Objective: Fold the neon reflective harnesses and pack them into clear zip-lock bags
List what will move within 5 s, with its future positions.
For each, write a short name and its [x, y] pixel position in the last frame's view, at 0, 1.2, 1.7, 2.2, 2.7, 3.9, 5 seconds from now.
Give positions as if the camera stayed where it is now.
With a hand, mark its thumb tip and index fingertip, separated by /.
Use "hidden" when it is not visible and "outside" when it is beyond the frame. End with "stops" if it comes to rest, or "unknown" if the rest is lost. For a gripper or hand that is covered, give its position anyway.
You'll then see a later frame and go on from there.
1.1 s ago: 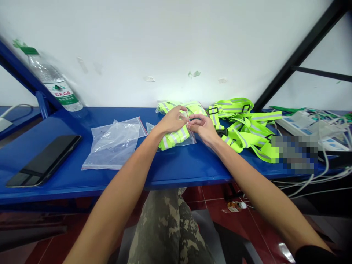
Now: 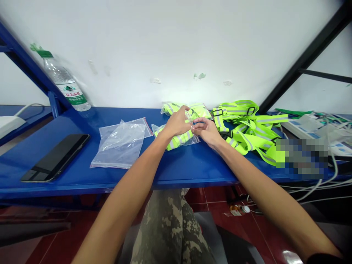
clear zip-lock bag with folded neon harness: [178, 137] [175, 133] [175, 133] [176, 135] [177, 136] [181, 137] [192, 130]
left hand: [190, 126]/[190, 112] [181, 117]/[180, 104] [181, 117]/[179, 104] [184, 118]/[182, 105] [186, 119]/[187, 105] [190, 111]/[191, 105] [193, 117]/[188, 125]
right hand: [190, 132]/[194, 123] [190, 134]/[193, 127] [188, 129]/[193, 134] [188, 128]/[192, 132] [191, 125]/[192, 130] [191, 122]/[196, 132] unknown

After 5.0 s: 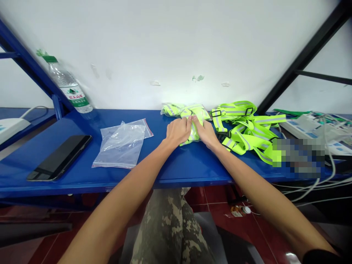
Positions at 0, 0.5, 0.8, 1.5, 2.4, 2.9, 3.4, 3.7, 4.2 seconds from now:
clear zip-lock bag with folded neon harness: [190, 131] [191, 131] [191, 130] [192, 123] [183, 123] [176, 102] [170, 105] [171, 103] [174, 102]
left hand: [191, 117]/[187, 126] [189, 117]/[186, 127] [190, 118]/[187, 122] [180, 107]/[180, 119] [171, 109]/[175, 122] [162, 108]/[172, 114] unknown

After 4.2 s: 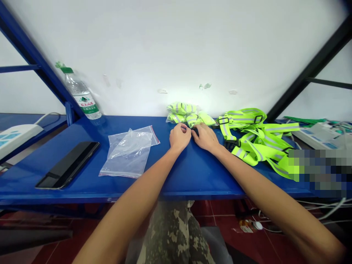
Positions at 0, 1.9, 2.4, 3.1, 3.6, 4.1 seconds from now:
neon reflective harness with black buckle: [243, 121] [237, 124] [234, 127] [210, 125] [212, 125] [205, 126]
left hand: [188, 129]/[188, 130] [200, 130]/[195, 121] [198, 127]/[196, 119] [170, 112]/[164, 111] [191, 132]/[196, 115] [175, 105]/[176, 103]
right hand: [192, 130]/[193, 129] [195, 143]/[194, 139] [197, 140]/[192, 134] [208, 138]/[206, 128] [206, 131]/[203, 130] [199, 135]/[199, 140]

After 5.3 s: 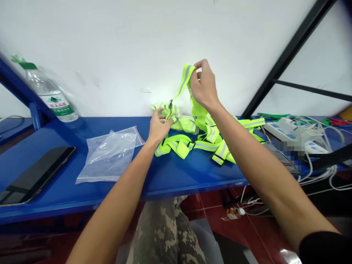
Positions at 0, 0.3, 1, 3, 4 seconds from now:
neon reflective harness with black buckle: [194, 128] [184, 134] [190, 131] [205, 112] [188, 142]
left hand: [174, 120]/[165, 109] [178, 117]/[165, 105] [163, 112]/[157, 109] [190, 156]/[195, 131] unknown
right hand: [191, 70]/[189, 69] [170, 113]/[167, 111] [201, 92]/[198, 95] [264, 22]/[242, 41] [185, 131]/[187, 127]

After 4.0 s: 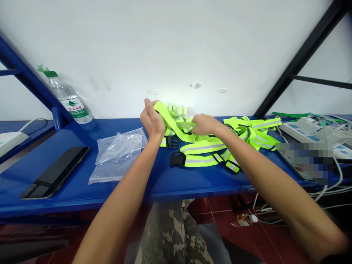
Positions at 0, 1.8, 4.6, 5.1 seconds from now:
neon reflective harness with black buckle: [195, 143] [209, 109] [191, 138] [187, 128]
right hand: [193, 132]/[194, 128] [262, 35]/[260, 37] [217, 166]/[205, 150] [218, 101]/[217, 94]

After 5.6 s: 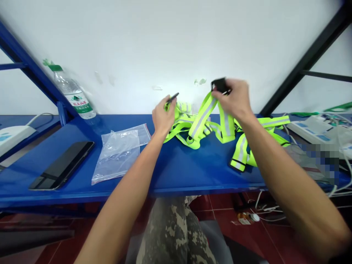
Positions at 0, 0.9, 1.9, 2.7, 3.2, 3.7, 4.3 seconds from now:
neon reflective harness with black buckle: [199, 125] [196, 133] [195, 136] [195, 134] [202, 122] [205, 117] [206, 130]
left hand: [179, 100]/[177, 98] [181, 103]/[170, 120] [179, 101]/[169, 119] [190, 108]/[185, 113] [176, 104]/[174, 99] [173, 89]/[176, 91] [163, 106]/[164, 103]
right hand: [214, 92]/[215, 89] [201, 117]/[199, 114] [198, 123]/[203, 126] [199, 121]/[198, 115] [235, 92]/[234, 87] [247, 81]/[246, 82] [253, 81]/[259, 93]

